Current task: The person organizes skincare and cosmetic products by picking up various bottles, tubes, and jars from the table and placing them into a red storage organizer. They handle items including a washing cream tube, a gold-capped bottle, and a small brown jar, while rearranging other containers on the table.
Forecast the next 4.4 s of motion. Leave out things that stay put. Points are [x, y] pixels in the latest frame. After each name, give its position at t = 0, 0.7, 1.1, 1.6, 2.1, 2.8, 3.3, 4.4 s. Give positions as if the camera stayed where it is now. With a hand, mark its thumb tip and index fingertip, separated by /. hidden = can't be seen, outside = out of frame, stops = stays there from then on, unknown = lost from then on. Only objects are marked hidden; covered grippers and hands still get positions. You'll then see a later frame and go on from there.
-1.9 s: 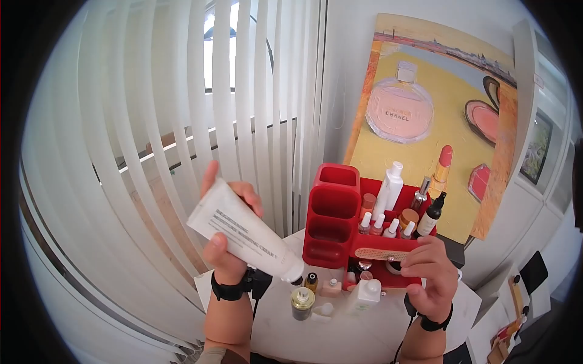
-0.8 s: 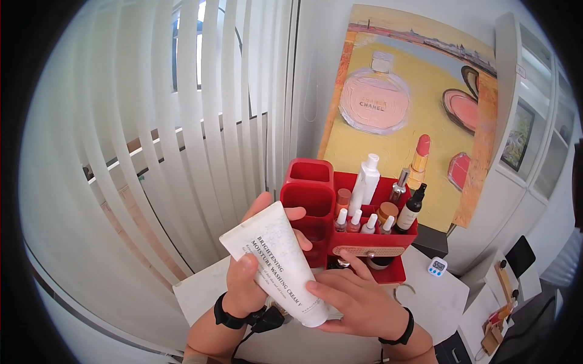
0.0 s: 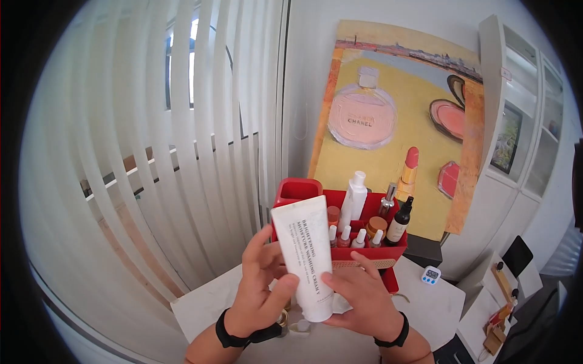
white washing cream tube: [306, 258] [315, 253] [324, 246] [323, 251] stops
left hand: [291, 280]/[270, 226] [309, 297]/[298, 242] [321, 320]/[299, 235] [322, 317]/[303, 237] [317, 313]/[302, 243] [315, 319]/[326, 255] [317, 319]/[328, 256] [319, 322]/[330, 261]
right hand: [317, 317]/[318, 273] [320, 313]/[329, 269] [324, 308]/[339, 265] [327, 312]/[336, 269] [326, 309]/[332, 272] [328, 311]/[333, 272] stops

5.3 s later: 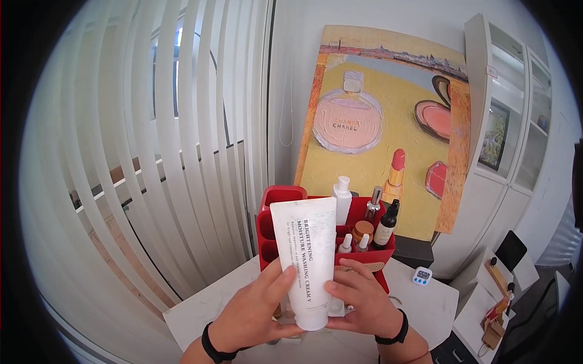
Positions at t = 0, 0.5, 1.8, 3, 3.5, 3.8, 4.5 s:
white washing cream tube: [307, 262] [306, 263] [320, 268] [327, 271] [324, 271] [328, 271] [321, 276]
left hand: [305, 328]/[296, 263] [312, 330]/[285, 256] [313, 330]/[320, 285] [314, 334]/[320, 288] [316, 335]/[321, 283] stops
right hand: [317, 321]/[318, 282] [314, 321]/[324, 281] [313, 323]/[332, 279] [315, 328]/[335, 282] [315, 326]/[343, 276] [317, 325]/[341, 277] [316, 330]/[331, 283]

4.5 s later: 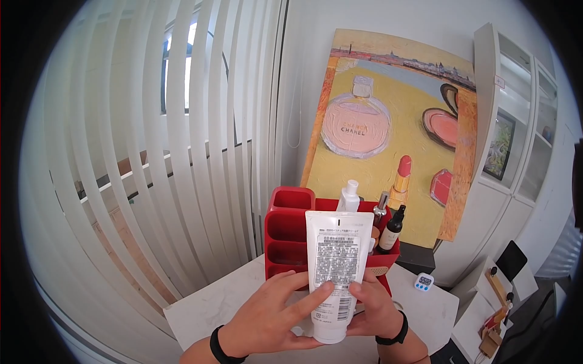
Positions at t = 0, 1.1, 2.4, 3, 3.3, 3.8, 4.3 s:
white washing cream tube: [335, 275] [366, 292] [366, 197] [365, 203] stops
left hand: [326, 337]/[336, 285] [317, 345]/[351, 315] [225, 335]/[207, 307] [229, 330]/[219, 305] [233, 319]/[227, 297] [234, 314]/[221, 305] [258, 339]/[251, 331]
right hand: [322, 330]/[342, 283] [354, 321]/[391, 261] [367, 189]/[373, 192] [368, 195]/[378, 190] [373, 187]/[383, 176] [395, 299]/[398, 298] [384, 351]/[385, 353]

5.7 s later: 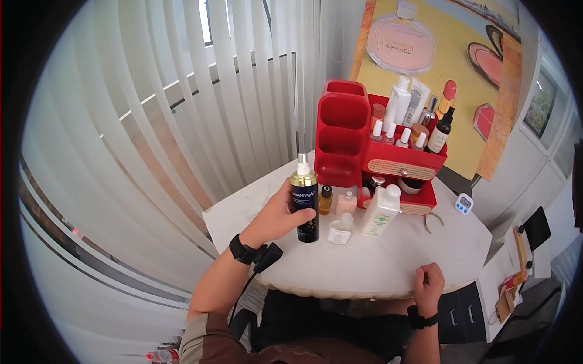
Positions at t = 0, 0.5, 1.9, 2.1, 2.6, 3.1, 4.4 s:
dark spray bottle with gold cap: [305, 204] [313, 204] [315, 215] [316, 215] [318, 216] [317, 215] [317, 220]
square white bottle: [381, 211] [381, 211] [381, 211] [381, 211] [381, 210] [384, 215] [427, 234]
left hand: [311, 212]/[310, 178] [319, 213]/[319, 183] [318, 237]/[320, 206] [319, 236]/[322, 206] [319, 235]/[323, 209] [320, 238]/[322, 211] [292, 269]/[294, 232]
right hand: [420, 270]/[421, 273] [422, 270]/[422, 273] [423, 270]/[426, 268] [422, 252]/[428, 243] [382, 222]/[395, 186] [388, 228]/[396, 196] [428, 244]/[439, 216]

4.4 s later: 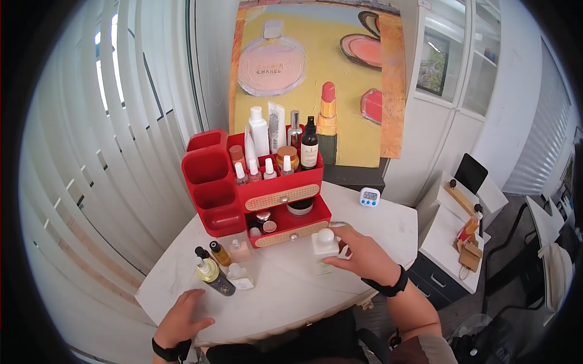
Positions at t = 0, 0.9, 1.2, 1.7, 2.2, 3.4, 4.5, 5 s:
square white bottle: [325, 251] [331, 245] [316, 249] [274, 254] stops
left hand: [215, 325]/[203, 292] [210, 320]/[200, 308] stops
right hand: [326, 263]/[328, 231] [328, 264]/[329, 228] [312, 265]/[313, 232] [274, 268]/[269, 235] [301, 216]/[295, 196] [274, 227]/[278, 221] [278, 227]/[283, 226] [277, 225]/[288, 224]

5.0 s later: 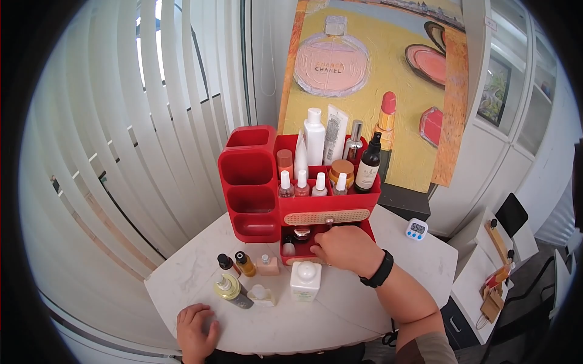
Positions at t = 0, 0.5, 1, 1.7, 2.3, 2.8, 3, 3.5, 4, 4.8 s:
dark red jar with silver lid: [302, 233] [302, 233] [302, 233] [302, 232] [314, 232] [325, 231] [325, 231] [325, 231] [325, 231] hidden
small pink bottle with pale cap: [289, 248] [289, 248] [289, 248] [289, 248] [289, 248] hidden hidden hidden hidden [305, 243]
right hand: [316, 249]/[328, 250] [320, 246]/[334, 251] [323, 243]/[336, 248] [313, 247]/[304, 240] [316, 244]/[322, 244] [294, 261]/[287, 251] [294, 261]/[291, 248] [293, 260]/[290, 250] [293, 262]/[291, 254] [301, 257]/[294, 237]

